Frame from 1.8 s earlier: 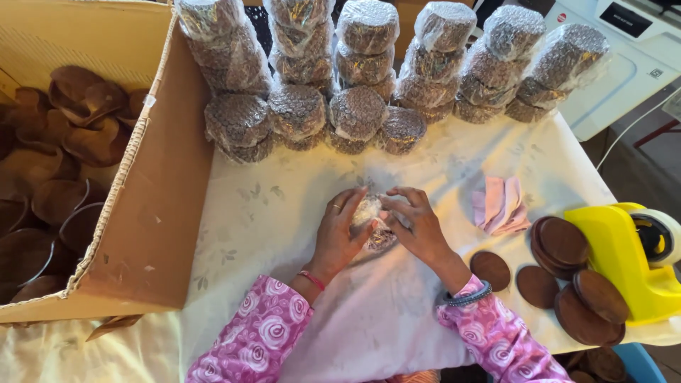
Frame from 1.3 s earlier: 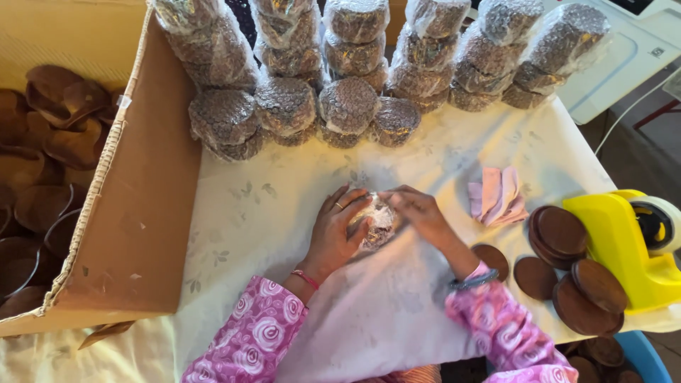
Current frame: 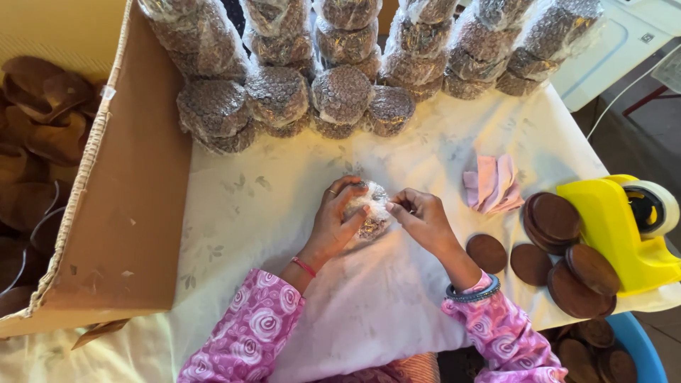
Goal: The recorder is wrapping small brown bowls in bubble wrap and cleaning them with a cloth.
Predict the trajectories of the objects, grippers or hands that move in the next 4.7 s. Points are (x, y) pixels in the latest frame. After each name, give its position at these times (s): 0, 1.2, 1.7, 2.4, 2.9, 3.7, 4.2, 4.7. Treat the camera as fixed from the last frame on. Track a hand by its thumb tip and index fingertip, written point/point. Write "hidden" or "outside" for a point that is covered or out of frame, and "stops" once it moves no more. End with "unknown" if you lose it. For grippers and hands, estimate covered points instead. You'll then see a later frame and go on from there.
left hand: (366, 210)/(364, 193) (371, 216)/(363, 193) (369, 216)/(365, 194) (370, 205)/(365, 193) (371, 208)/(366, 193) (363, 215)/(365, 193) (363, 236)/(370, 193) (361, 251)/(372, 194)
right hand: (390, 206)/(393, 208) (382, 213)/(393, 178) (380, 217)/(385, 186) (375, 220)/(383, 187) (381, 209)/(388, 192) (379, 220)/(388, 192) stops

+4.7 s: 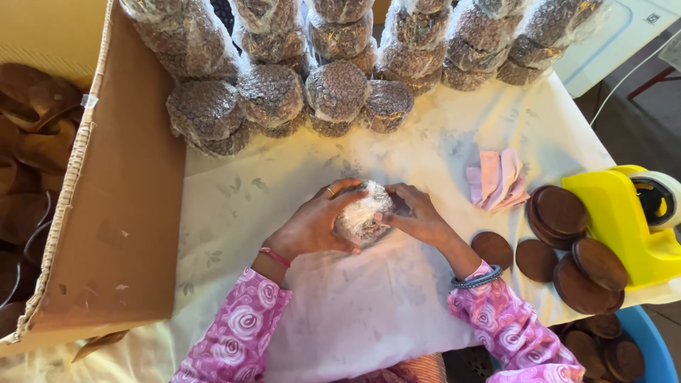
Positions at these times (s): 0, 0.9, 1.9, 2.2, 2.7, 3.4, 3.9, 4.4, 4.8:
strip of clear tape: hidden hidden hidden hidden outside (668, 222) outside outside (625, 280)
left hand: (358, 252)/(368, 194) (366, 212)/(367, 193) (368, 202)/(364, 193) (366, 201)/(361, 192) (364, 202)/(361, 192) (360, 202)/(358, 192) (364, 202)/(362, 192) (368, 203)/(364, 193) (370, 204)/(365, 192)
right hand: (378, 217)/(386, 191) (376, 217)/(386, 192) (382, 202)/(387, 190) (437, 236)/(437, 219) outside (674, 228)/(670, 227) outside outside (635, 285)/(641, 283)

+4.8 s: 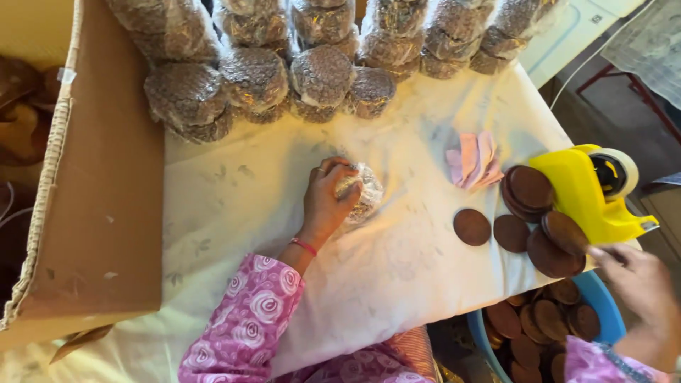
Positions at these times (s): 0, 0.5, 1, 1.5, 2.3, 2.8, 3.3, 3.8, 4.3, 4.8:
strip of clear tape: (586, 250) (373, 187) (367, 187) (372, 198) (374, 192) hidden hidden hidden hidden hidden
left hand: (359, 185)/(353, 173) (358, 185)/(352, 173) (358, 183)/(354, 172) (358, 184)/(355, 173) (362, 184)/(356, 168) (337, 175)/(326, 159) (355, 184)/(344, 164) (349, 179)/(346, 166) (350, 187)/(344, 172) (348, 183)/(342, 167)
right hand: (594, 254)/(599, 252) (378, 187)/(378, 186) (369, 188)/(380, 184) (377, 199)/(385, 194) (403, 174)/(402, 177) (391, 177)/(390, 160) (369, 195)/(361, 175) (372, 191)/(368, 165) (620, 200)/(621, 194) (639, 210)/(636, 208)

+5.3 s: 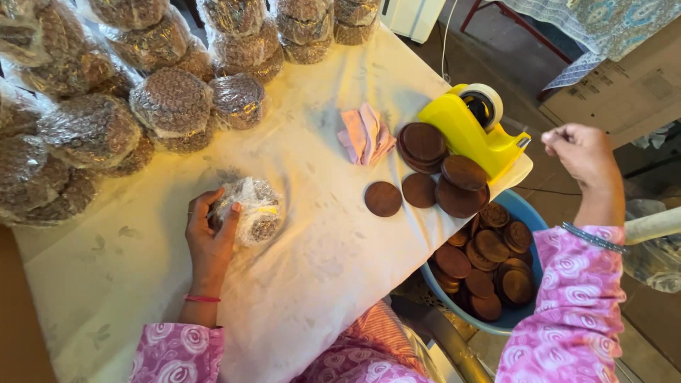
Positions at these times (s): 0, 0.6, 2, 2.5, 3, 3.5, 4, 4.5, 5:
bubble-wrapped brown bowl: (249, 210) (253, 209) (253, 211) (254, 204) (244, 189) (236, 185) (229, 191) (246, 195) (252, 200)
strip of clear tape: (537, 138) (520, 170) (263, 194) (263, 187) hidden hidden hidden hidden hidden
left hand: (237, 207)/(225, 193) (241, 203)/(228, 193) (241, 204)/(229, 190) (236, 199)/(199, 188) (226, 199)/(211, 189) (203, 197)/(214, 178) (207, 198)/(202, 175) (224, 200)/(219, 178) (236, 202)/(229, 181)
right hand: (547, 135)/(545, 137) (531, 160)/(532, 164) (264, 193)/(277, 178) (272, 175)/(282, 178) (258, 175)/(257, 152) (250, 201)/(251, 169) (241, 236)/(228, 198) (260, 180)/(255, 179) (258, 194)/(256, 181)

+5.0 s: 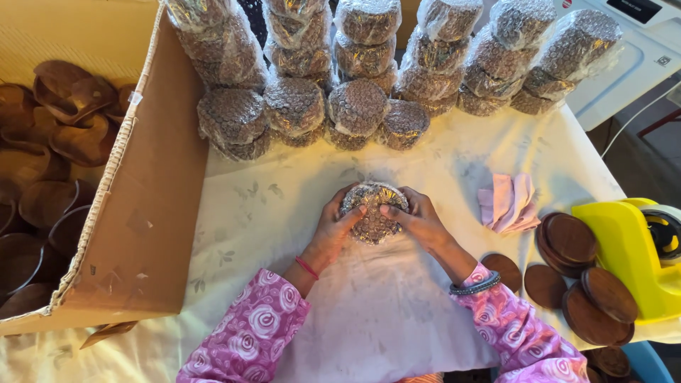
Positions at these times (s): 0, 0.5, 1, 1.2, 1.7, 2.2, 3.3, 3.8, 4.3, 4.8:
bubble-wrapped brown bowl: (375, 211) (374, 201) (377, 210) (376, 210) (381, 196) (379, 199) (379, 195) (375, 199) (372, 202) (370, 195)
left hand: (364, 207)/(362, 186) (370, 214)/(348, 175) (372, 219)/(359, 179) (371, 218)/(360, 180) (364, 204)/(359, 180) (364, 208)/(364, 192) (367, 209)/(358, 178) (361, 204)/(355, 181) (358, 205)/(356, 183) (367, 213)/(351, 174)
right hand: (384, 209)/(383, 196) (389, 202)/(389, 190) (380, 214)/(380, 191) (380, 213)/(380, 191) (389, 198)/(389, 185) (376, 209)/(387, 183) (388, 197)/(392, 180) (390, 199)/(384, 195) stops

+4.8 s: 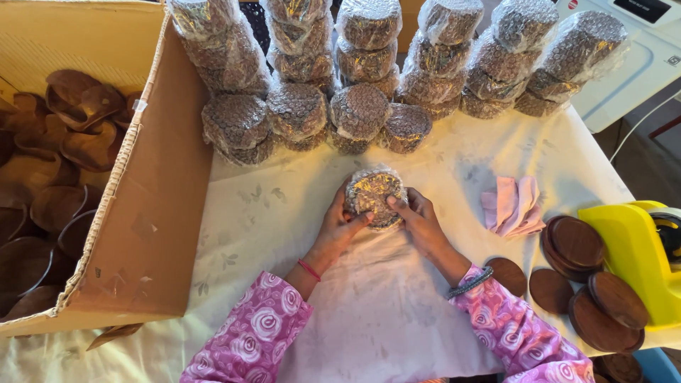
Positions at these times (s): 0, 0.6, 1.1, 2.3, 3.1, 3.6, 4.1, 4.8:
bubble-wrapped brown bowl: (376, 197) (374, 199) (377, 206) (379, 218) (379, 223) (379, 221) (379, 224) (385, 203)
left hand: (372, 214)/(356, 175) (370, 211)/(357, 178) (372, 217)/(362, 181) (371, 214)/(369, 193) (372, 208)/(370, 200) (367, 203)/(372, 196) (368, 202)/(371, 195) (372, 216)/(360, 181)
right hand: (393, 199)/(388, 195) (379, 216)/(384, 193) (398, 197)/(392, 184) (393, 202)/(384, 190) (386, 208)/(386, 203) (399, 196)/(394, 207) (394, 200)/(388, 205) (387, 218)/(397, 176)

